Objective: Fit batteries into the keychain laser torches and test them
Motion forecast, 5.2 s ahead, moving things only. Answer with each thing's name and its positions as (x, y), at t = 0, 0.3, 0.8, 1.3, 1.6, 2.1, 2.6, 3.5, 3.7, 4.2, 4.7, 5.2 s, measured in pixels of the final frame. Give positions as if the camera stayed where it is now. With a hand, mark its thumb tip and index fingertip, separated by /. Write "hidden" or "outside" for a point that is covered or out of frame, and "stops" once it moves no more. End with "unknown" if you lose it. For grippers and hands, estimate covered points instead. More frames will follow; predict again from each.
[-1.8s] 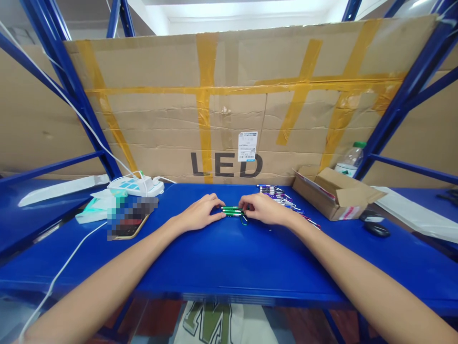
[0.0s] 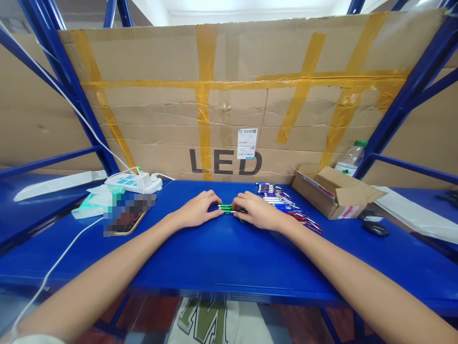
green keychain laser torch: (227, 206) (226, 206) (226, 206) (225, 198) (225, 198) (225, 202) (222, 198) (220, 198) (219, 198) (221, 200) (218, 195) (218, 195)
small silver torch end cap: hidden hidden hidden (234, 199) (235, 200) (234, 202) (231, 197) (228, 196) (228, 196) (229, 199) (227, 193) (227, 193)
left hand: (224, 211)/(222, 206) (224, 212)/(224, 205) (225, 207)/(224, 203) (227, 200)/(223, 200) (226, 201)/(223, 200) (228, 205)/(226, 203) (222, 201)/(218, 201) (224, 200)/(225, 198) (224, 201)/(225, 199) (225, 201)/(227, 200) (224, 196)/(224, 196) (224, 197)/(225, 196)
right hand: (235, 214)/(235, 214) (234, 215)/(235, 216) (235, 209)/(236, 212) (231, 200)/(229, 202) (232, 201)/(230, 204) (231, 204)/(230, 208) (236, 198)/(234, 201) (234, 192)/(237, 194) (234, 193)/(237, 193) (234, 191)/(239, 197) (233, 195)/(235, 198) (234, 195)/(234, 198)

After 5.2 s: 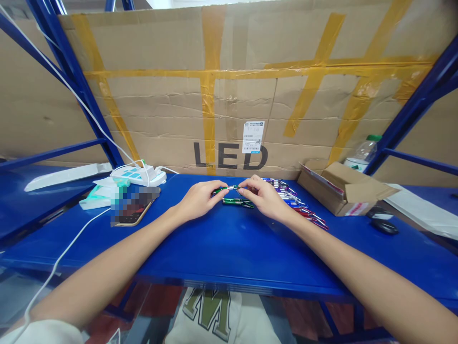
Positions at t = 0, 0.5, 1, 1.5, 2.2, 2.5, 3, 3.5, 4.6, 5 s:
right hand: (239, 189)/(238, 192) (240, 190)/(242, 195) (242, 186)/(243, 187) (241, 185)/(240, 185) (237, 188)/(241, 189) (239, 187)/(241, 190) (239, 196)/(232, 193) (240, 197)/(238, 203) (236, 193)/(237, 202) (237, 192)/(236, 199)

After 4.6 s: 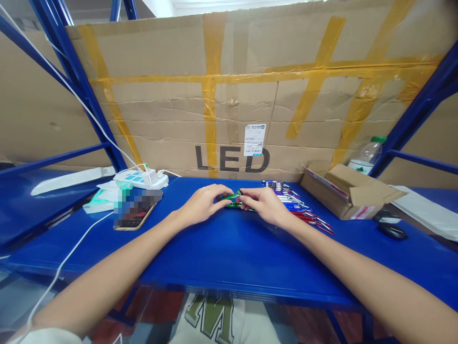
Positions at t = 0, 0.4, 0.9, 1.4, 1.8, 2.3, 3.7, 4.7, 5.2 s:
green carabiner clip: (241, 193) (240, 191) (243, 188) (247, 219) (256, 230) stops
small silver torch end cap: (236, 196) (235, 196) (237, 200) (233, 194) (236, 201) (239, 204) stops
left hand: (230, 201)/(233, 195) (230, 200)/(234, 194) (230, 202)/(235, 198) (228, 198)/(231, 194) (232, 204)/(234, 201) (234, 207)/(237, 207) (236, 204)/(240, 206) (238, 202)/(235, 215) (239, 200)/(237, 213)
right hand: (238, 197)/(240, 206) (239, 195)/(239, 203) (243, 193)/(241, 199) (249, 223)/(250, 220) (257, 230)/(262, 228) (240, 201)/(244, 208) (241, 199)/(246, 207) stops

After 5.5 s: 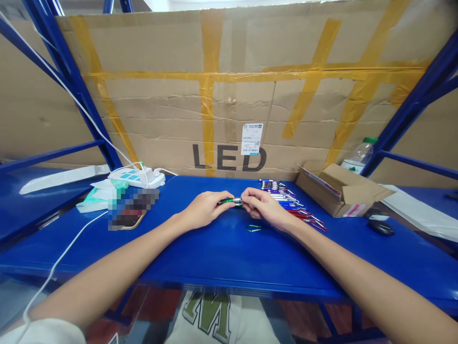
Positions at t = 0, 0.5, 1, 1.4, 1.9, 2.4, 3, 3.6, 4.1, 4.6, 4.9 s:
green keychain laser torch: (228, 201) (228, 203) (228, 204) (225, 209) (228, 214) stops
small silver torch end cap: (238, 201) (237, 203) (241, 204) hidden hidden hidden (249, 217) stops
left hand: (233, 204)/(236, 203) (234, 204)/(236, 207) (234, 205)/(233, 213) (234, 211)/(235, 214) (235, 219)/(239, 219) (235, 221)/(240, 218) (229, 218)/(233, 217) stops
right hand: (239, 197)/(245, 203) (238, 200)/(242, 205) (242, 204)/(245, 208) (251, 218)/(253, 220) (253, 218)/(254, 220) (252, 215)/(257, 219) (251, 211)/(252, 214) (249, 210)/(252, 215) (245, 204)/(252, 210) (248, 193)/(253, 202) (249, 193)/(251, 201)

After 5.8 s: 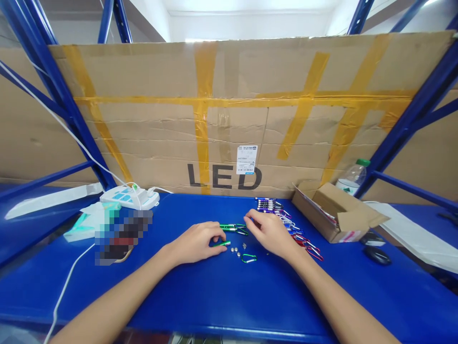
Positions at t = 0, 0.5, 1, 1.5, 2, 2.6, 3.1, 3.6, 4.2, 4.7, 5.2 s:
left hand: (227, 247)/(225, 244) (227, 248)/(225, 244) (225, 248)/(225, 244) (226, 236)/(227, 236) (219, 226)/(223, 227) (221, 230)/(222, 231) (221, 230)/(226, 228) (223, 232)/(226, 230) (223, 228)/(224, 225) (224, 228)/(226, 224) (224, 226)/(226, 222)
right hand: (246, 218)/(248, 226) (250, 213)/(254, 223) (246, 219)/(248, 228) (245, 222)/(244, 225) (243, 231)/(244, 233) (243, 231)/(243, 237) (245, 228)/(244, 235) (238, 230)/(236, 236) (238, 231)/(236, 229) (237, 231)/(233, 230) (234, 227)/(234, 232)

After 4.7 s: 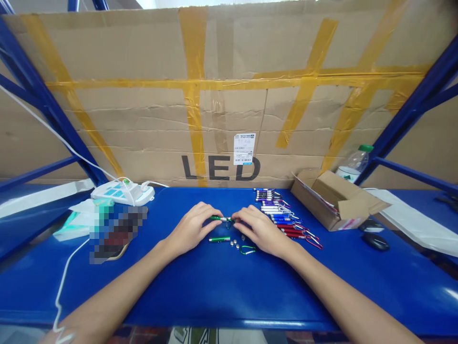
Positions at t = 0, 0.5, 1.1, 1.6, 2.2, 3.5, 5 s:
right hand: (235, 225)/(231, 223) (232, 221)/(232, 226) (235, 218)/(230, 222) (237, 220)/(229, 214) (237, 220)/(226, 209) (234, 221)/(234, 228) (242, 222)/(235, 222)

